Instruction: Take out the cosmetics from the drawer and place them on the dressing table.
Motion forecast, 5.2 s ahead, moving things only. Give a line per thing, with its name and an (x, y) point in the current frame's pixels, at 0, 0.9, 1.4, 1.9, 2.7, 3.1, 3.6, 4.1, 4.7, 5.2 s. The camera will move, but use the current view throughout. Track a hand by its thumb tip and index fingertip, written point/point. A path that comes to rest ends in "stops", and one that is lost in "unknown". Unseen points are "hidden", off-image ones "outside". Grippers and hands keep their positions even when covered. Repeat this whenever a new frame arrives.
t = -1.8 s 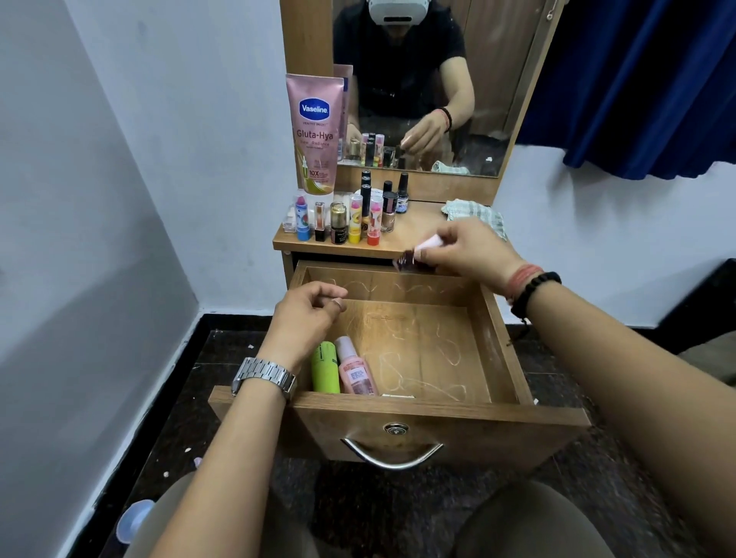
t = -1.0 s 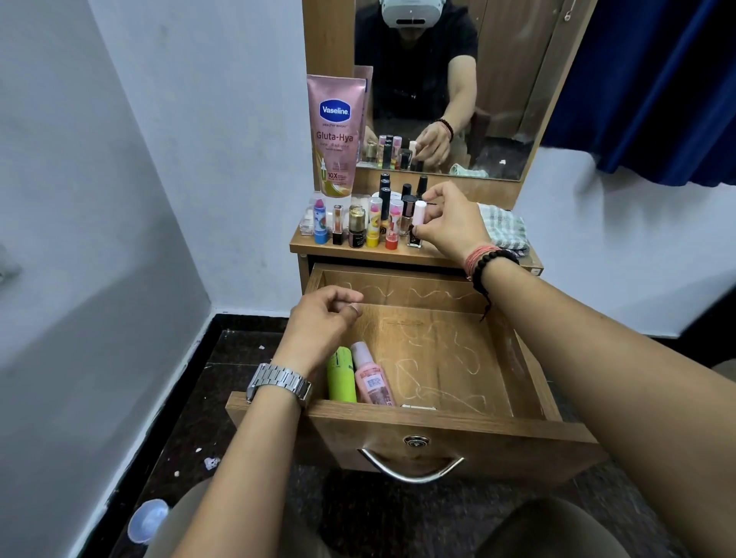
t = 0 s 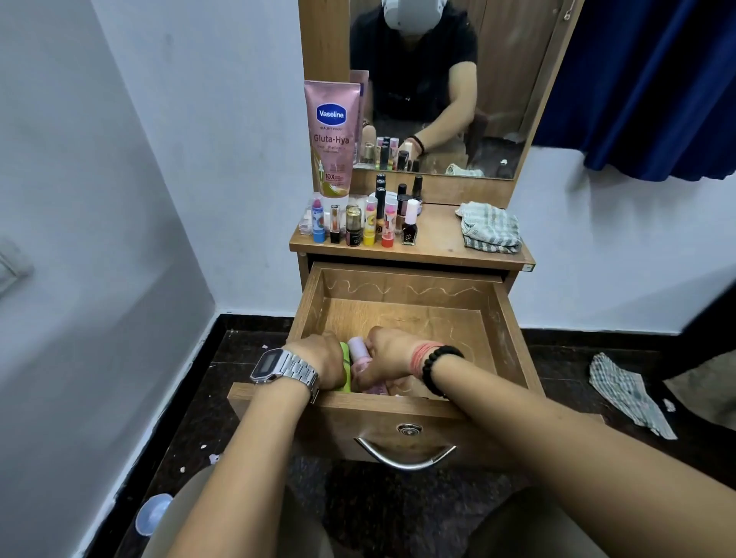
pink bottle with pale cap: (363, 366) (459, 219) (441, 184) (430, 192) stops
lime green roll-on bottle: (344, 368) (362, 367) (362, 366) (363, 366) (389, 330) (432, 272) (449, 209) (442, 215) stops
green and white checkered cloth: (489, 227) (489, 227) (489, 227) (489, 227) (489, 227) (489, 227) (489, 227) (489, 227) (489, 227) (500, 216)
left hand: (340, 368)/(324, 340) (341, 381)/(333, 348) (344, 383)/(337, 349) (344, 386)/(336, 350) (381, 327)/(356, 322) (379, 275)/(368, 273) (363, 286)/(366, 286) (372, 290)/(376, 288) (371, 296)/(371, 292) (375, 301)/(374, 296)
right hand: (356, 385)/(369, 371) (448, 231)/(460, 206) (433, 194)/(442, 177) (420, 212)/(429, 199) (417, 334)/(403, 302) (418, 297)/(426, 272) (438, 222)/(453, 198) (432, 229)/(445, 213) (442, 223)/(455, 200) (487, 240)/(491, 235)

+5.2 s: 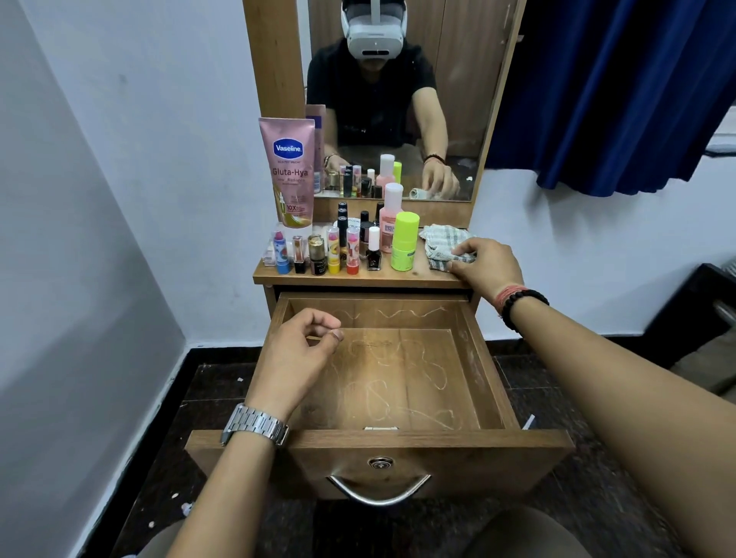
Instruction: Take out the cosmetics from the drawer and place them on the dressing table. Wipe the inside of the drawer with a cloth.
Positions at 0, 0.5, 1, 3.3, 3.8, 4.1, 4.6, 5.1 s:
green and white checkered cloth: (447, 246) (505, 265) hidden (313, 331) (321, 329) (327, 345) (278, 341) (278, 340)
left hand: (340, 331)/(339, 327) (355, 335)/(361, 330) (528, 501)/(523, 452) (434, 442)/(418, 426) (432, 445)/(418, 427) (427, 440)/(417, 425) (424, 440)/(416, 419) (426, 444)/(411, 428)
right hand: (449, 262)/(453, 256) (504, 247)/(511, 252) (571, 390)/(510, 398) (372, 293)/(370, 286) (373, 298)/(378, 291) (376, 319)/(385, 307) (316, 333)/(312, 318) (309, 353)/(295, 322)

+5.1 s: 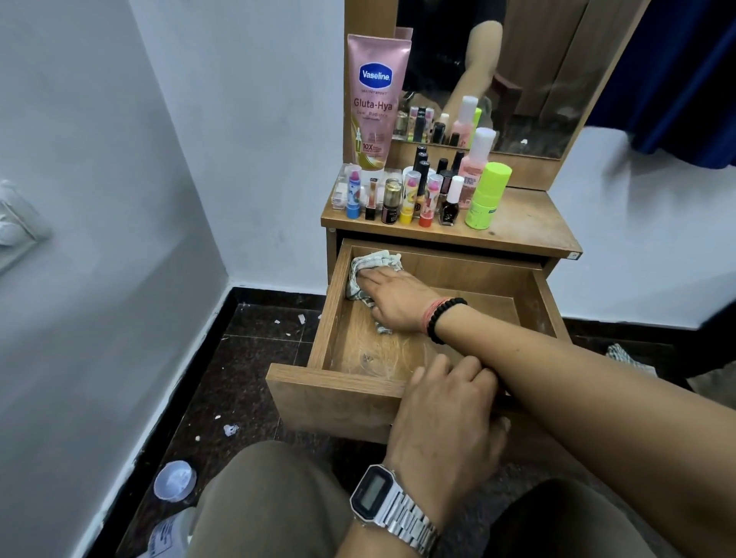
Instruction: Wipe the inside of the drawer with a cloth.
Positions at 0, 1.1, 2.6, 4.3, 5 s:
green and white checkered cloth: (373, 283) (368, 291) (355, 354) (385, 337) (430, 326)
left hand: (515, 408)/(497, 390) (510, 414)/(499, 396) (488, 425)/(491, 400) (493, 424)/(502, 391) (497, 423)/(508, 394)
right hand: (370, 303)/(356, 270) (383, 270)/(366, 273) (330, 376)/(312, 377) (445, 371)/(417, 365) (450, 374)/(407, 339)

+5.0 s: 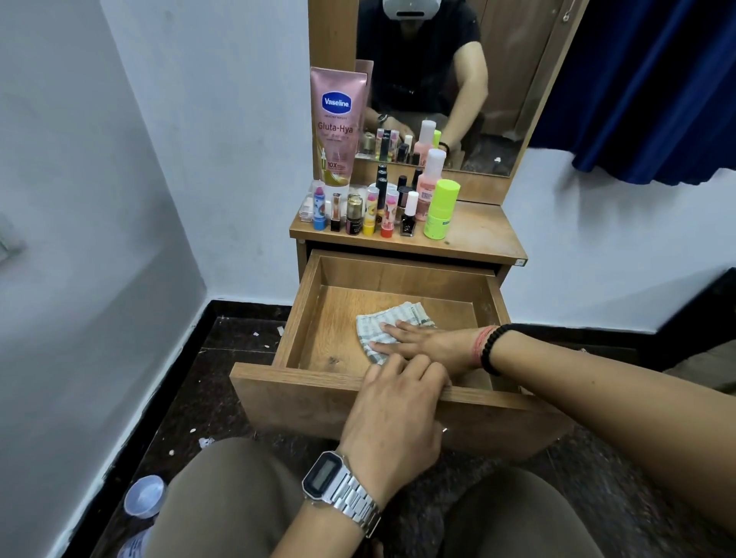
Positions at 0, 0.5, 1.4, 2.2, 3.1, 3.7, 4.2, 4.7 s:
green and white checkered cloth: (391, 328) (417, 316) (470, 360) (489, 369) (473, 324) (491, 355) (497, 325) (489, 292)
left hand: (438, 409)/(449, 383) (436, 409)/(443, 388) (453, 370)/(436, 385) (449, 369)/(463, 391) (500, 323)/(489, 329) (505, 359)/(503, 372) (518, 325)/(516, 335) (518, 302)/(501, 307)
right hand: (410, 372)/(370, 341) (440, 333)/(396, 312) (489, 406)/(475, 376) (490, 415)/(490, 334) (504, 345)/(527, 315) (525, 319)/(539, 313) (524, 324)/(527, 317) (518, 324)/(520, 318)

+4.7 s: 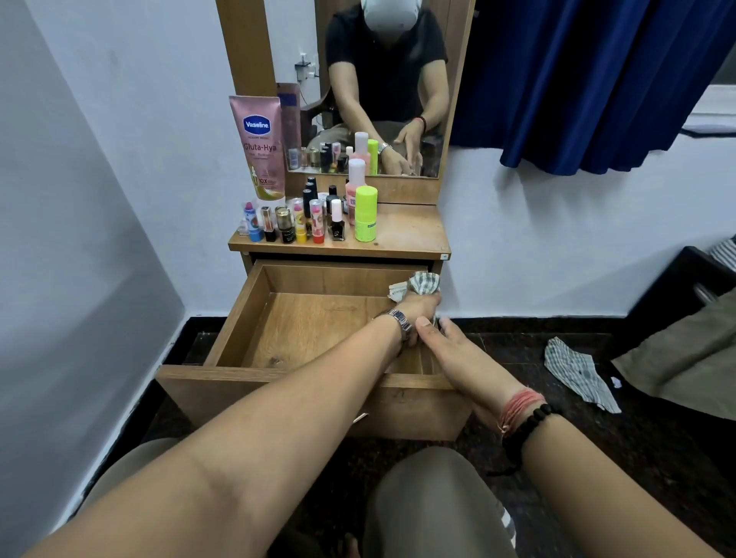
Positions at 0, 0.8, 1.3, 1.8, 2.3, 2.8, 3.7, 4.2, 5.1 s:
green and white checkered cloth: (417, 286) (431, 332) (417, 281) (421, 278) (423, 315) (407, 343) (413, 350) (308, 329) (308, 351)
left hand: (441, 293)/(432, 300) (429, 312)/(434, 319) (443, 284)/(445, 295) (444, 284)/(435, 296) (447, 317)/(446, 331) (385, 351)/(401, 350) (425, 362)/(403, 379) (309, 329)/(308, 325) (327, 359)/(297, 370)
right hand: (419, 313)/(437, 308) (432, 303)/(431, 307) (429, 306)/(428, 303) (429, 303)/(439, 307) (439, 299)/(439, 309) (451, 283)/(460, 278) (418, 301)/(422, 290) (409, 311)/(409, 299) (392, 325)/(388, 317)

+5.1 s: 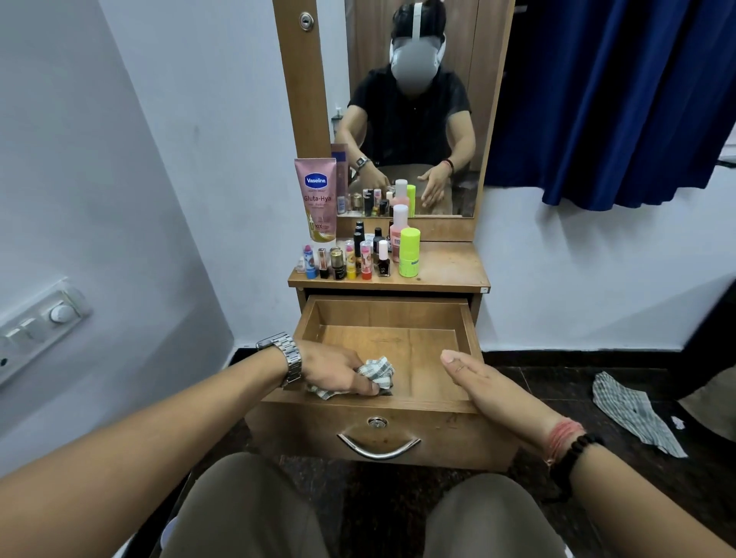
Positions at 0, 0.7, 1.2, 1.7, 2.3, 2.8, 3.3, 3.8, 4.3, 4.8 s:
green and white checkered cloth: (366, 376) (453, 349) (445, 334) (396, 343) (368, 349) (331, 351) (320, 378) (328, 353) (317, 381) (410, 368)
left hand: (383, 384)/(356, 394) (460, 312)/(486, 333) (437, 372)/(433, 357) (425, 379)/(410, 390) (398, 371)/(389, 380) (394, 369)/(382, 389) (397, 371)/(386, 387) (395, 371)/(381, 390) (401, 373)/(393, 389) (405, 380)/(377, 402)
right hand: (443, 353)/(436, 346) (440, 354)/(456, 310) (455, 331)/(442, 302) (393, 374)/(394, 332) (372, 373)/(366, 345) (314, 361)/(325, 340) (403, 376)/(401, 370) (313, 359)/(324, 340) (399, 371)/(401, 364) (398, 355)/(394, 359)

